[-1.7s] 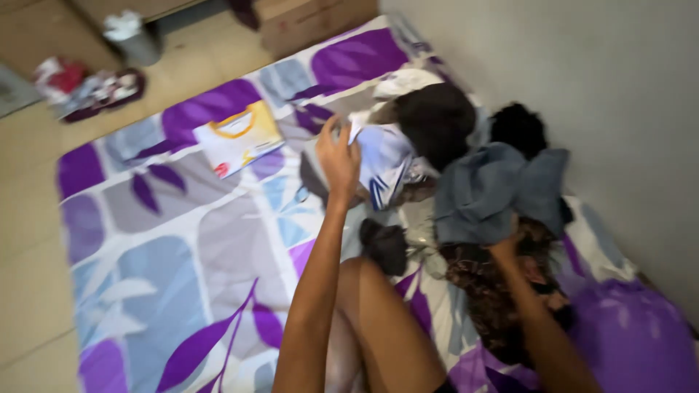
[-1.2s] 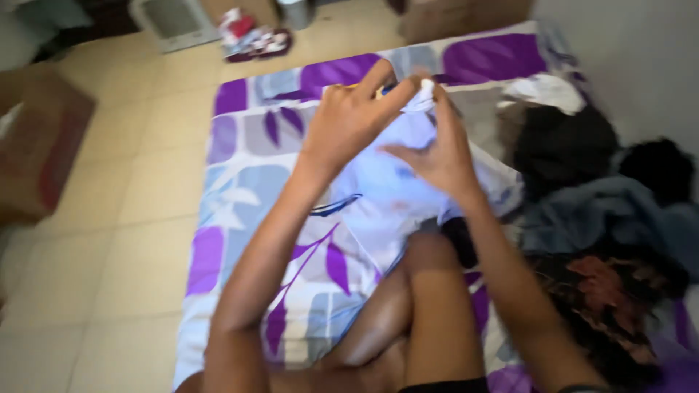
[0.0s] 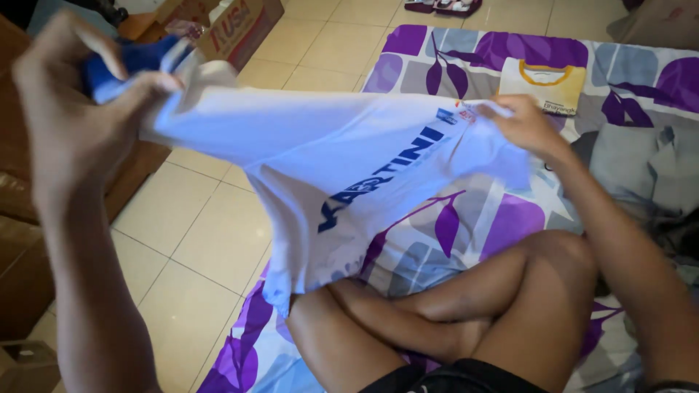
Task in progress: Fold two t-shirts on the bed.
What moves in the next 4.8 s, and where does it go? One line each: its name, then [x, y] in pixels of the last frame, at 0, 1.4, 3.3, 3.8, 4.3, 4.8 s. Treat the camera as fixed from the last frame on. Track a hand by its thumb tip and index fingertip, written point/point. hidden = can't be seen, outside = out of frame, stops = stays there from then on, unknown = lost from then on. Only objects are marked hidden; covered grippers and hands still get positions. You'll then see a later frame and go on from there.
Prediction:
white Kartini t-shirt with navy trim: [355, 164] [431, 162] [404, 119] [407, 109] [413, 129] [403, 154]
left hand: [181, 90]/[133, 83] [209, 117]/[209, 116] [137, 66]/[148, 58] [138, 117]/[140, 121] [269, 49]/[265, 50] [350, 208]/[329, 188]
right hand: [482, 119]/[481, 118] [560, 84]/[573, 25] unknown

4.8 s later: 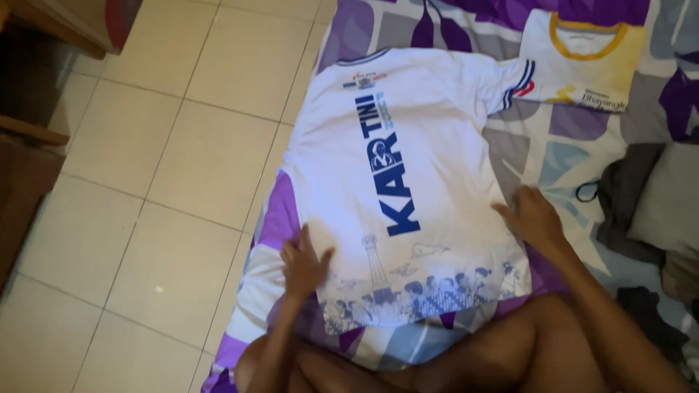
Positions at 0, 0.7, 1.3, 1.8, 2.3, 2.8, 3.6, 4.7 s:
white Kartini t-shirt with navy trim: [399, 186] [412, 219] [413, 247] [411, 238] [404, 233] [404, 233] [399, 212] [405, 211]
left hand: [333, 250]/[302, 224] [333, 327]/[303, 283] [325, 365]/[304, 307] [322, 353]/[305, 309] [312, 317]/[280, 284] [268, 198]/[260, 204] [258, 168]/[243, 157] [251, 172]/[239, 152]
right hand: [494, 207]/[514, 200] [522, 300]/[519, 277] [546, 322]/[540, 305] [547, 312]/[549, 298] [529, 282]/[544, 263] [516, 118]/[533, 120] [555, 110]/[579, 102] [526, 109]/[549, 85]

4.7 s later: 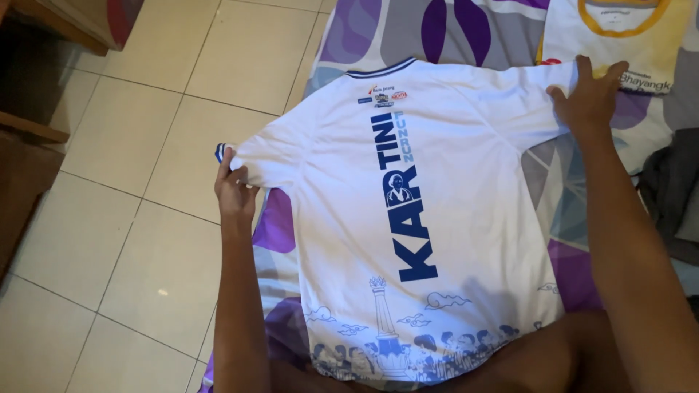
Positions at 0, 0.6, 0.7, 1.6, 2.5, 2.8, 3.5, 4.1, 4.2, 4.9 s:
white Kartini t-shirt with navy trim: [413, 213] [412, 216] [415, 221] [443, 235] [447, 231] [446, 220] [441, 204] stops
left hand: [244, 171]/[230, 149] [268, 147]/[251, 124] [289, 162]/[275, 134] [422, 386]/[415, 354] [447, 355]/[435, 337] [375, 170]/[367, 155] [345, 72]/[337, 72] [370, 89]/[352, 67] [358, 81]/[341, 61] [374, 97]/[358, 74]
right hand: [551, 89]/[580, 59] [316, 183]/[325, 137] [298, 165]/[310, 124] [450, 94]/[443, 107] [472, 102]/[468, 115] [464, 114]/[466, 116] [461, 117]/[460, 118] stops

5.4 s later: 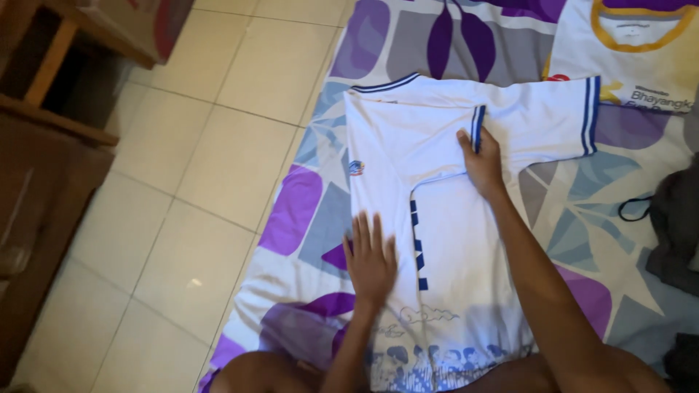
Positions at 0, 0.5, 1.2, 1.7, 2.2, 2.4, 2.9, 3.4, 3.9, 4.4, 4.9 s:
white Kartini t-shirt with navy trim: [439, 224] [445, 228] [445, 228] [445, 228] [445, 228] [445, 228] [445, 228] [432, 225] [435, 230] [431, 242] [432, 248]
left hand: [391, 239]/[374, 215] [451, 380]/[430, 343] unknown
right hand: [458, 134]/[461, 133] [432, 148]/[454, 127] [333, 153]/[336, 126] [325, 139]/[330, 112] [348, 233]/[352, 202] [352, 222]/[358, 190] [372, 226]/[377, 197] [383, 220]/[400, 192] [370, 223]/[389, 190] [371, 260]/[373, 236] [371, 247]/[372, 221]

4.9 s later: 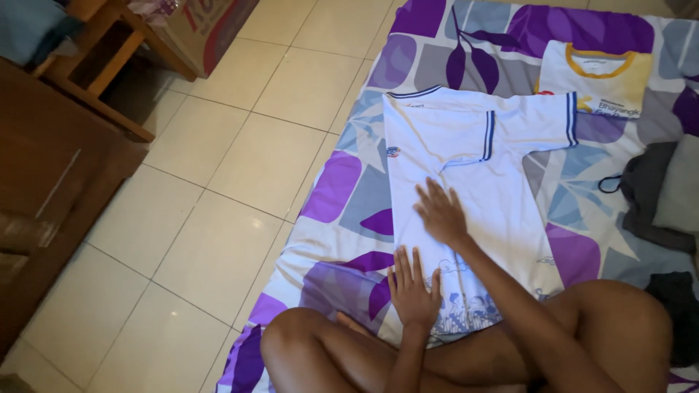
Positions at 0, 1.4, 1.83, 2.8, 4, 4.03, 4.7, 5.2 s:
white Kartini t-shirt with navy trim: [467, 207] [467, 205] [464, 189] [471, 192] [469, 219] stops
left hand: [436, 270]/[411, 247] [408, 128]/[393, 124] [398, 89]/[387, 95] [471, 191]/[455, 170] [407, 336]/[409, 323] [408, 335]/[408, 323] [417, 337]/[413, 329] [430, 265]/[409, 243]
right hand: [415, 208]/[416, 187] [492, 110]/[494, 105] [503, 102]/[507, 95] [492, 110]/[501, 97] [468, 335]/[456, 326] [467, 335]/[458, 326] [467, 333]/[464, 329] [433, 267]/[439, 236]

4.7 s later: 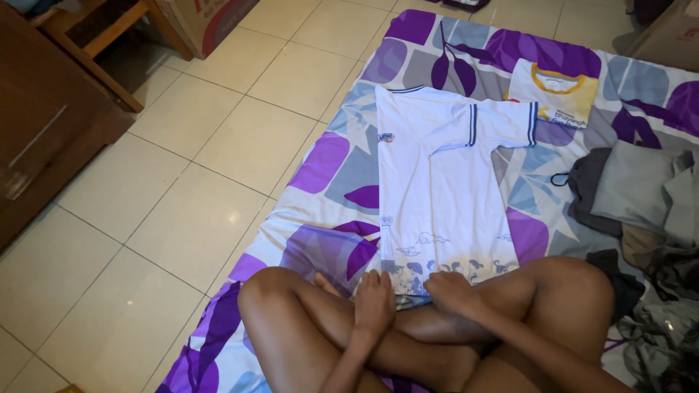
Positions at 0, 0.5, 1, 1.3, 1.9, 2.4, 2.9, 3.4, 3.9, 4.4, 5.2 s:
white Kartini t-shirt with navy trim: [440, 188] [442, 194] [441, 195] [440, 194] [439, 186] [438, 185] [443, 163] [442, 155] [448, 155] [445, 166] [443, 186]
left hand: [391, 289]/[389, 283] [408, 229]/[391, 210] [381, 203]/[375, 202] [381, 202]/[376, 206] [446, 238]/[434, 214] [459, 260]/[448, 236] [403, 183]/[398, 179] [384, 92]/[380, 86] [378, 93]/[371, 90] [376, 151]/[365, 145] [382, 196]/[371, 188]
right hand: [435, 293]/[432, 290] [409, 236]/[417, 209] [431, 211]/[439, 208] [431, 211]/[436, 213] [467, 155]/[473, 159] [456, 115]/[467, 119] [419, 165]/[415, 151] [421, 165]/[416, 158] [411, 167]/[407, 160] [412, 193]/[417, 180] [394, 304]/[391, 288]

